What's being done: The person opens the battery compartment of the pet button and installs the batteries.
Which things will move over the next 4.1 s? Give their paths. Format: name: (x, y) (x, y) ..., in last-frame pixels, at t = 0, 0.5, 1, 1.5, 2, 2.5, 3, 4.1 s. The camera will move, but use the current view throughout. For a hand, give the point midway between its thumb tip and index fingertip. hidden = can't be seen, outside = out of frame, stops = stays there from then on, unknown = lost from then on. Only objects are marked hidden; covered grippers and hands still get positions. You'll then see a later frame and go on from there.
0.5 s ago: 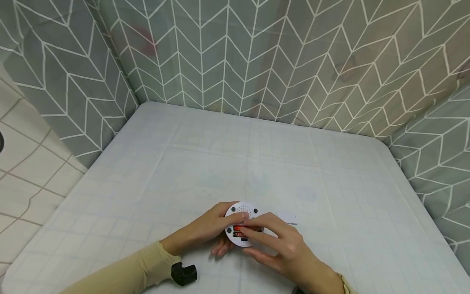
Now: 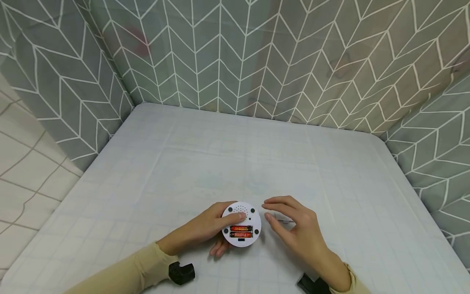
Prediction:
white battery cover: (283, 217) (283, 217) (285, 215) (283, 214) (282, 213) (279, 212) (276, 212) (262, 218)
right hand: (265, 213) (278, 206) (288, 215) (288, 218) (289, 218) (283, 217) (282, 216) (267, 222)

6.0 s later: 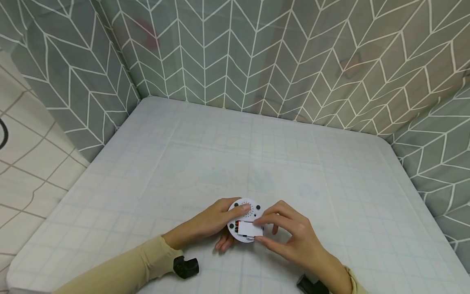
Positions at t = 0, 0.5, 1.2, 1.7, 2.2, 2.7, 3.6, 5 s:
right hand: (255, 234) (253, 233) (252, 234) (252, 233) (252, 235) (249, 233) (250, 232) (250, 218)

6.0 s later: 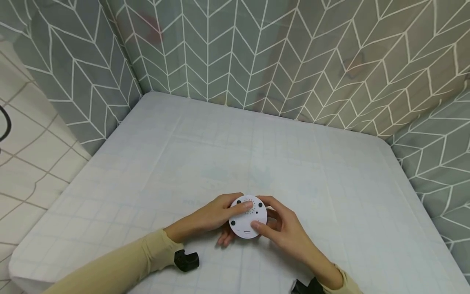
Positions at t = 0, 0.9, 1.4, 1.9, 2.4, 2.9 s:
round white and blue pet button: (248, 216) (250, 207) (252, 204) (249, 208) stops
left hand: (251, 212) (246, 202) (247, 205) (247, 209) (248, 215) (247, 214)
right hand: (250, 214) (257, 210) (259, 208) (254, 212) stops

